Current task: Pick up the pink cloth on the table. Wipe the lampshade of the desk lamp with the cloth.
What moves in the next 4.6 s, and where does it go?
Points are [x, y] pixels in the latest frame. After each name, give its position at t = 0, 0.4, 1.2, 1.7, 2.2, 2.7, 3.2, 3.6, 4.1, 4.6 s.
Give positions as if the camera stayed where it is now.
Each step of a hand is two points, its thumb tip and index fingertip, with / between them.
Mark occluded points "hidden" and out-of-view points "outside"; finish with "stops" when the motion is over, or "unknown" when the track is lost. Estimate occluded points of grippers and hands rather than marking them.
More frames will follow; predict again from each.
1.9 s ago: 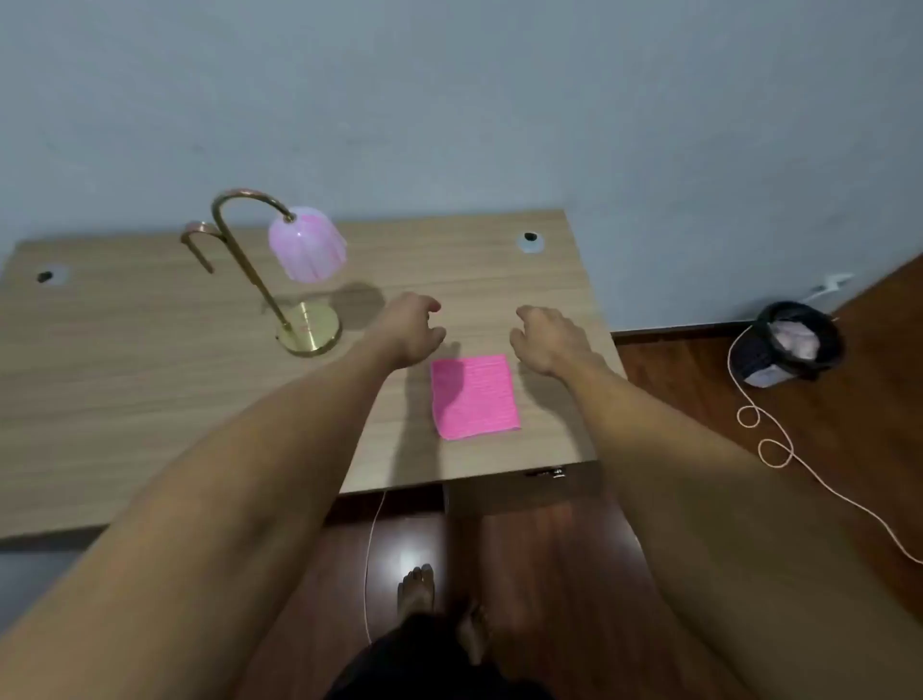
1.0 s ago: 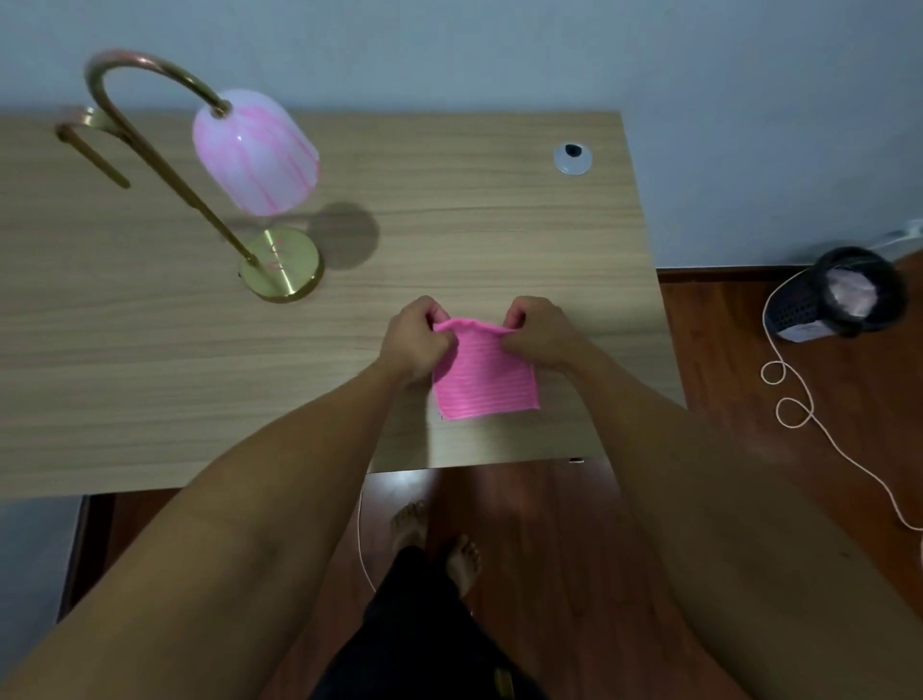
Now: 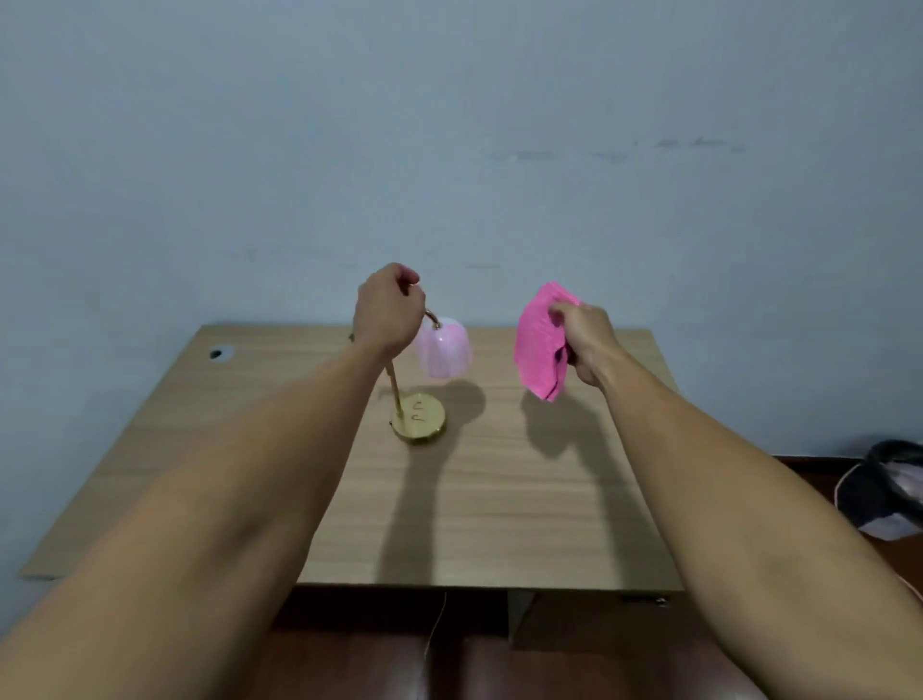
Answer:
pink cloth: [542, 341] [451, 327] [440, 305] [445, 338] [436, 347] [436, 316] [443, 341] [419, 332] stops
left hand: [413, 289]/[417, 283] [382, 318]/[380, 306] [384, 314]/[387, 323] stops
right hand: [549, 315]/[546, 313] [470, 291]/[459, 327] [451, 317]/[455, 301] [455, 342]/[474, 325] [457, 336]/[465, 322] [451, 320]/[452, 308] [429, 334]/[453, 310] [407, 369]/[415, 330] [406, 374]/[413, 336] [400, 374]/[409, 341]

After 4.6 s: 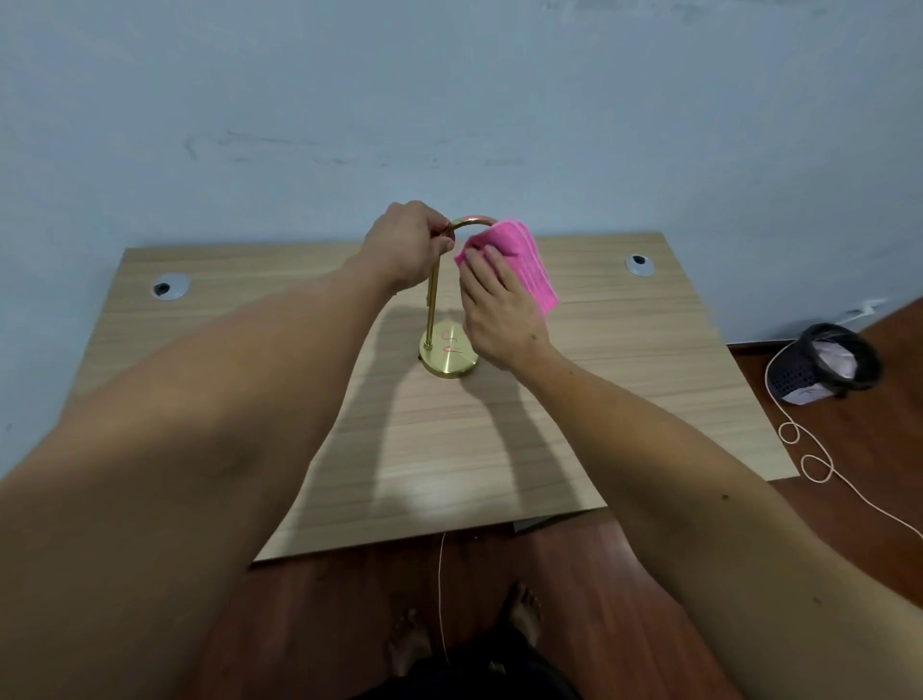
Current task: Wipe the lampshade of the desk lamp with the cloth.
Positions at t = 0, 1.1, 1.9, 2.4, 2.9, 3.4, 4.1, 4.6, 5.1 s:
pink cloth: [515, 260] [511, 249] [520, 265] [579, 352] [530, 279] [526, 291] [532, 233] [489, 230] [524, 263]
right hand: [464, 308]/[467, 265] [464, 291]/[466, 258] [494, 320]/[473, 285] [593, 317]/[596, 325] [529, 273]/[546, 244] [502, 296]/[529, 284] [529, 249]/[528, 227] [505, 220]/[473, 241] [521, 226]/[491, 236]

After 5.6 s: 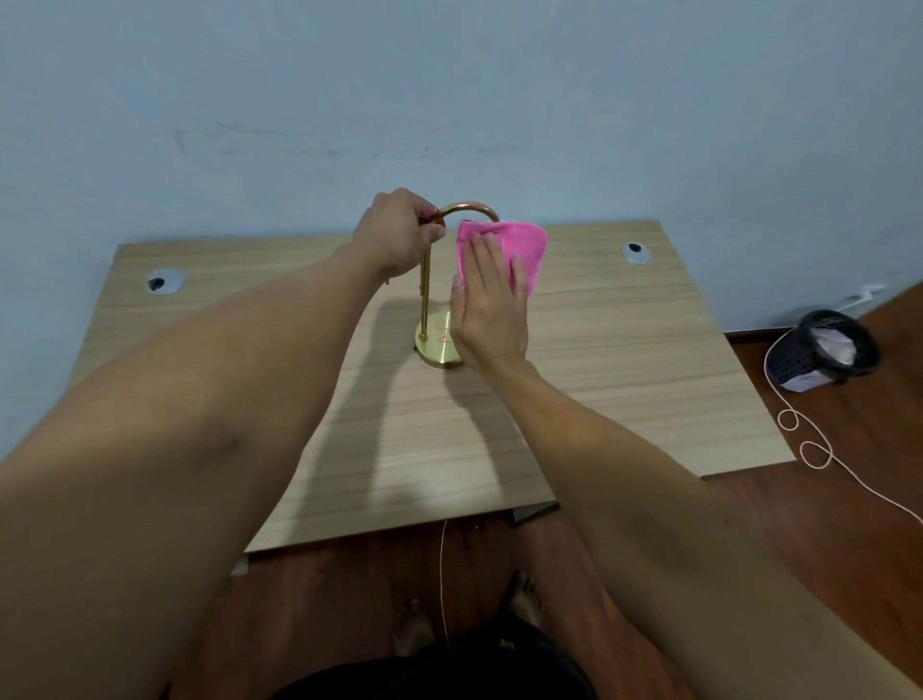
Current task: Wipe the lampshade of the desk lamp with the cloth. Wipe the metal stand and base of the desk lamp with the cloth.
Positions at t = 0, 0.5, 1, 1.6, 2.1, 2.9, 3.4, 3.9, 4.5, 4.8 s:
pink cloth: [508, 251] [510, 256] [539, 333] [467, 181] [473, 191] [470, 199] [498, 214] [471, 197] [451, 203] [437, 229]
left hand: [439, 225]/[440, 232] [439, 227]/[440, 234] [445, 238]/[434, 224] [402, 283]/[392, 271] [396, 273]/[394, 272] [394, 272]/[395, 274] [391, 273]/[395, 276] [392, 273]/[394, 275] [398, 277]/[397, 276] [384, 283]/[391, 282]
right hand: [464, 278]/[475, 240] [485, 314]/[471, 279] [573, 282]/[560, 308] [460, 194]/[449, 184] [457, 220]/[469, 181] [457, 237]/[474, 190] [466, 239]/[497, 201] [460, 225]/[472, 188] [441, 220]/[451, 190] [380, 260]/[373, 228]

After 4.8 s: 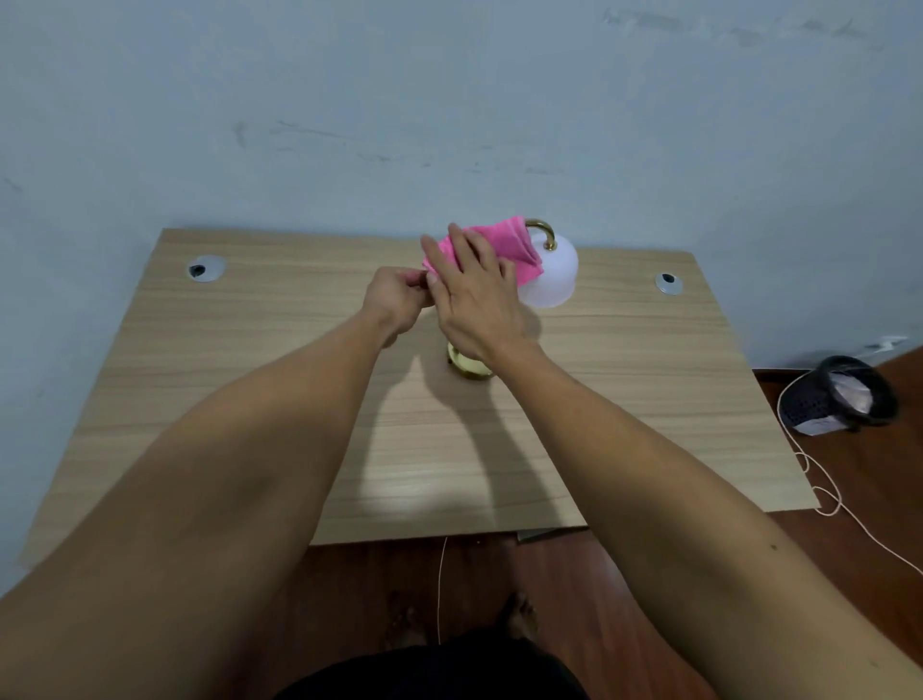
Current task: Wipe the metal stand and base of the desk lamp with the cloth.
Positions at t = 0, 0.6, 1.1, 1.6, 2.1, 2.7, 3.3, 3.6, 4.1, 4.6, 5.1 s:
pink cloth: [496, 247] [490, 253] [496, 254] [490, 253] [487, 256] [499, 305] [538, 226] [528, 234] [508, 387] [498, 306] [509, 335]
left hand: [432, 294]/[438, 293] [432, 299]/[437, 295] [438, 300]/[438, 290] [435, 300]/[440, 290] [438, 301]/[440, 287] [442, 302]/[436, 286] [445, 281]/[439, 269] [445, 278]/[439, 266] [455, 319]/[432, 317] [478, 306]/[473, 310] [475, 308]/[467, 312]
right hand: [437, 272]/[432, 239] [446, 300]/[435, 274] [463, 295]/[446, 260] [461, 311]/[441, 277] [457, 299]/[446, 265] [543, 289]/[526, 285] [518, 274]/[505, 237] [515, 300]/[490, 251] [534, 354]/[520, 356] [511, 312]/[500, 317] [501, 364]/[481, 343]

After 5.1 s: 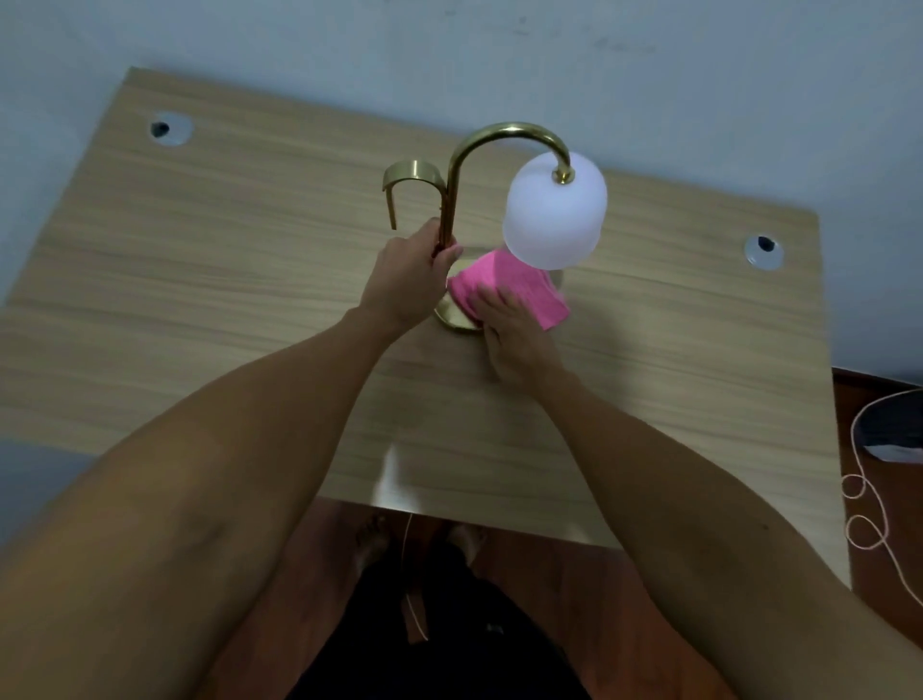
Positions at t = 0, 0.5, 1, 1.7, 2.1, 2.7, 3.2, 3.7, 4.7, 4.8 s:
pink cloth: [509, 286] [514, 283] [505, 276] [515, 282] [494, 245] [483, 325] [519, 273] [517, 324] [560, 303] [552, 320]
right hand: [489, 321]/[471, 288] [496, 312]/[477, 282] [479, 303]/[463, 272] [510, 316]/[484, 298] [465, 286]/[452, 290] [429, 346]/[434, 296] [492, 293]/[488, 272] [472, 331]/[480, 300] [546, 317]/[540, 301] [558, 312]/[555, 308]

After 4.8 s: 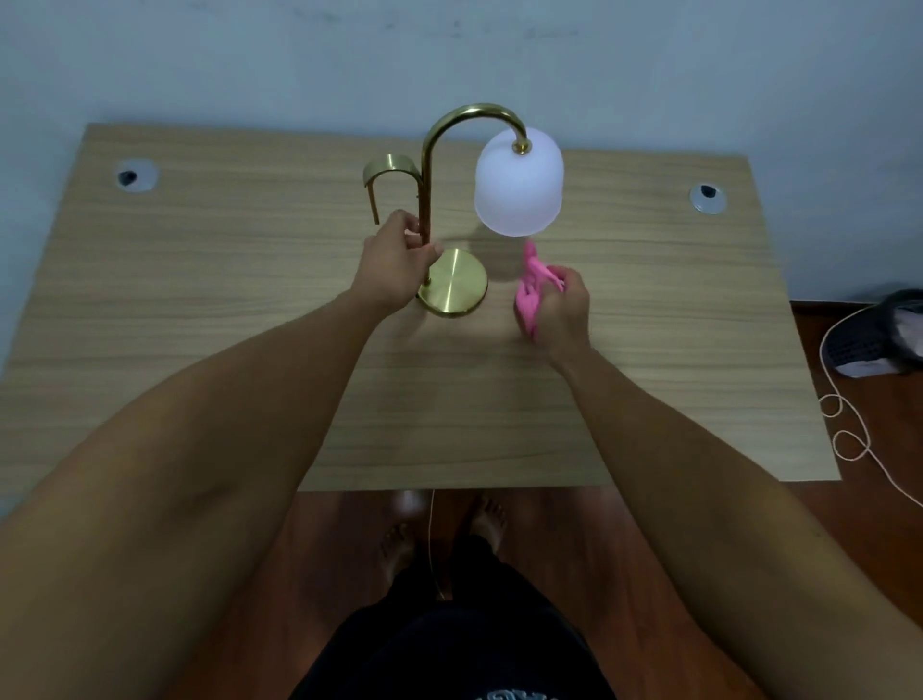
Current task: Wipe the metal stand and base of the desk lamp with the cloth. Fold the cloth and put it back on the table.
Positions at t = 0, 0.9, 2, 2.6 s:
pink cloth: [534, 286] [512, 352] [655, 381] [659, 389]
left hand: [437, 242]/[420, 235] [479, 304]/[491, 299] [621, 340]/[616, 351] [584, 358]/[554, 347]
right hand: [538, 277]/[534, 275] [543, 361]/[529, 348] [700, 364]/[703, 366] [700, 356]/[693, 346]

